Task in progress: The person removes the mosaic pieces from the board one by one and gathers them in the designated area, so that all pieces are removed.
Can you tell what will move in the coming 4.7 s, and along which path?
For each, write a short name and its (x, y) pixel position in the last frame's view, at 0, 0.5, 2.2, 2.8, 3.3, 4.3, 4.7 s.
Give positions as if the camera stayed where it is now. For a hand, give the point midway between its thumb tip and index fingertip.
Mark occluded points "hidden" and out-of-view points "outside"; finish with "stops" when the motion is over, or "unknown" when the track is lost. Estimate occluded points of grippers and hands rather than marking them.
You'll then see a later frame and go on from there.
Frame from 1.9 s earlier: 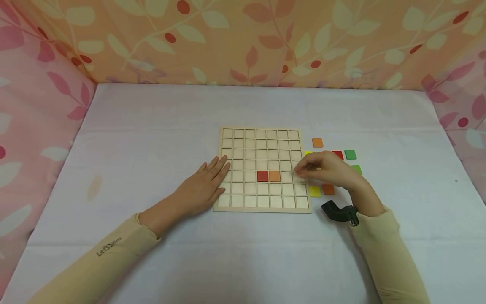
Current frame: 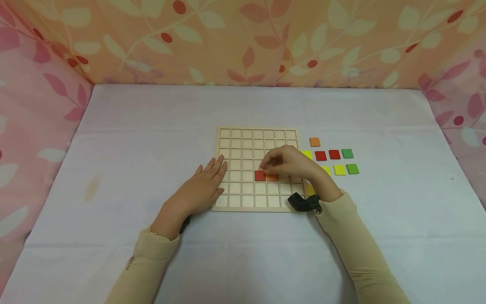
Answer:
red square mosaic tile: (260, 176) (260, 176) (260, 177) (264, 174) (274, 176) (296, 185) (303, 189)
right hand: (263, 172) (261, 173) (262, 175) (267, 172) (278, 175) (298, 182) (306, 186)

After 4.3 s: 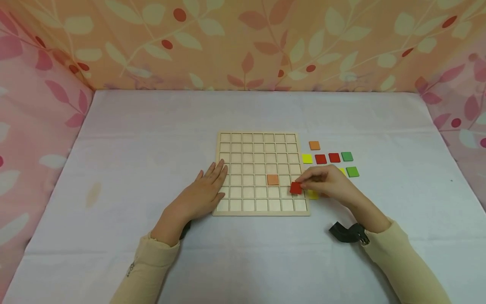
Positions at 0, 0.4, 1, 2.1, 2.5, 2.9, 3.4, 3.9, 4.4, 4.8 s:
red square mosaic tile: (296, 188) (303, 193) (323, 196) (345, 191) stops
right hand: (299, 186) (306, 190) (326, 192) (347, 187) (345, 186) (347, 186) (348, 186) (346, 183) (327, 177) (300, 175)

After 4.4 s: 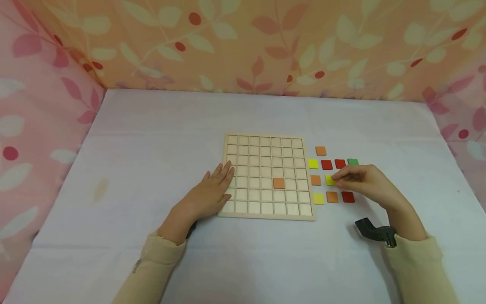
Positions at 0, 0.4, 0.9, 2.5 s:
right hand: (333, 183) (307, 179) (282, 181) (277, 183)

